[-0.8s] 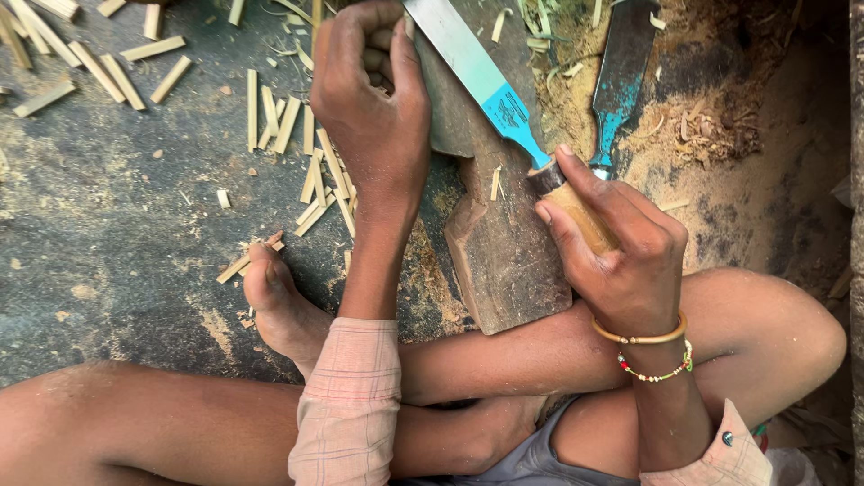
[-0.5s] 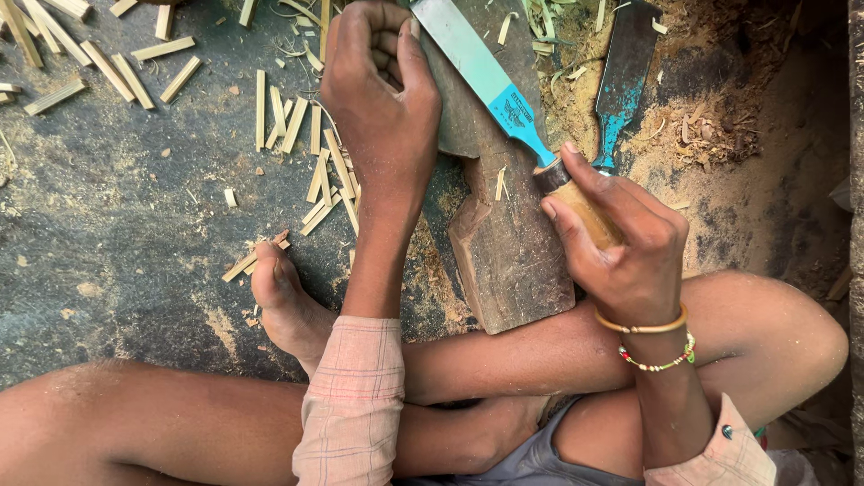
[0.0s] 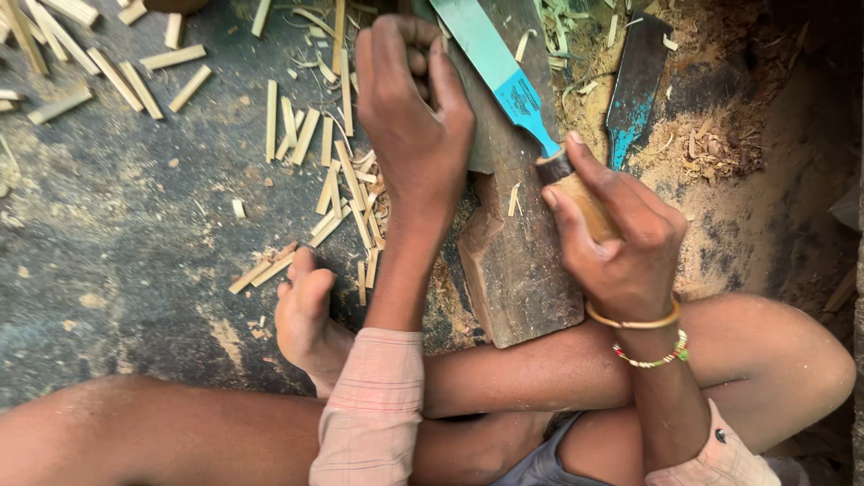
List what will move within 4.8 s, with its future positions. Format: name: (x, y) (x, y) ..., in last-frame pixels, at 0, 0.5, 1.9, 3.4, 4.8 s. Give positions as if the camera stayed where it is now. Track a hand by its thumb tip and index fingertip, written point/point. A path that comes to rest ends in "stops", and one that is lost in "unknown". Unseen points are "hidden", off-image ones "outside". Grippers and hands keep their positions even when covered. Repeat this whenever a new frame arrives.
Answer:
blue chisel with wooden handle: (543, 138) (555, 151) (527, 146) (562, 159) (566, 159)
thin bamboo stick: hidden (441, 28) hidden outside (623, 240)
left hand: (434, 45)/(429, 41) (433, 28)/(429, 32) (446, 51)/(440, 48) (467, 36)/(472, 25) (601, 245)/(599, 223)
right hand: (554, 192)/(572, 133) (577, 214)/(596, 165) (542, 208)/(561, 153) (580, 223)/(607, 170) (644, 251)/(649, 230)

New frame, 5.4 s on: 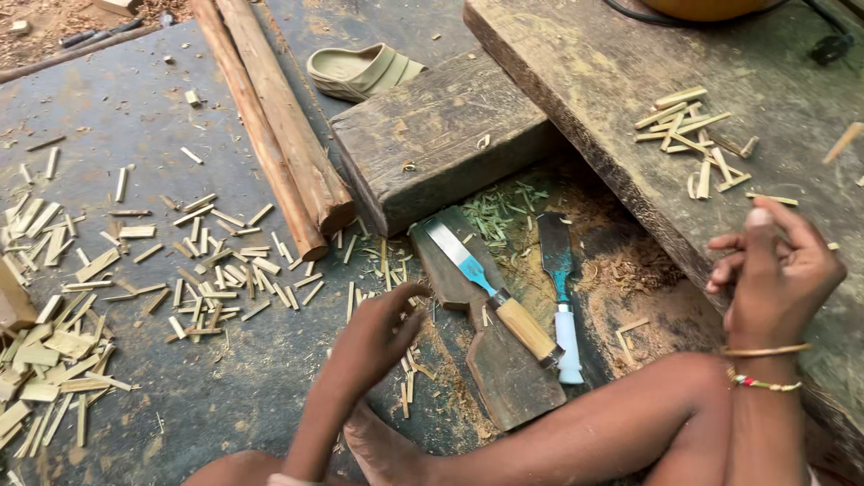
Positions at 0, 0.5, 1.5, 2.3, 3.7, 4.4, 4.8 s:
blue chisel with wooden handle: (486, 285) (486, 285) (486, 285) (472, 281) (502, 248) stops
short bamboo stick: hidden hidden hidden (358, 246) hidden (363, 228) (359, 224)
left hand: (422, 319)/(424, 297) (280, 291)/(278, 277) (279, 285)/(266, 288) (357, 256)/(354, 252) (406, 226)/(403, 224) (382, 260)/(374, 244) (376, 255)/(372, 239)
right hand: (748, 217)/(746, 206) (646, 228)/(643, 223) (515, 298)/(515, 286) (489, 330)/(494, 271) (525, 291)/(527, 250) (516, 290)/(519, 252) (516, 287)/(517, 248)

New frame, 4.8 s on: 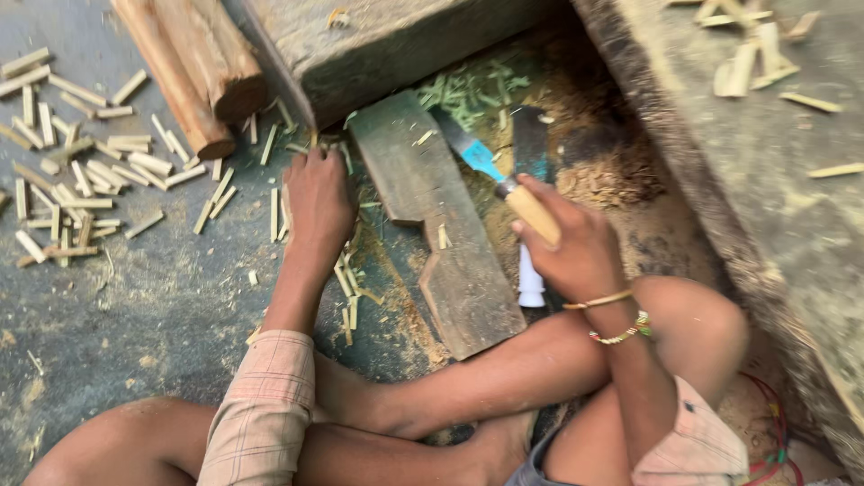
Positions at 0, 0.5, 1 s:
blue chisel with wooden handle: (494, 173) (492, 165) (505, 207)
left hand: (339, 180)/(334, 159) (336, 192)/(324, 194) (321, 211)/(310, 220)
right hand: (516, 225)/(520, 176) (511, 225)/(525, 174) (522, 279)/(545, 221)

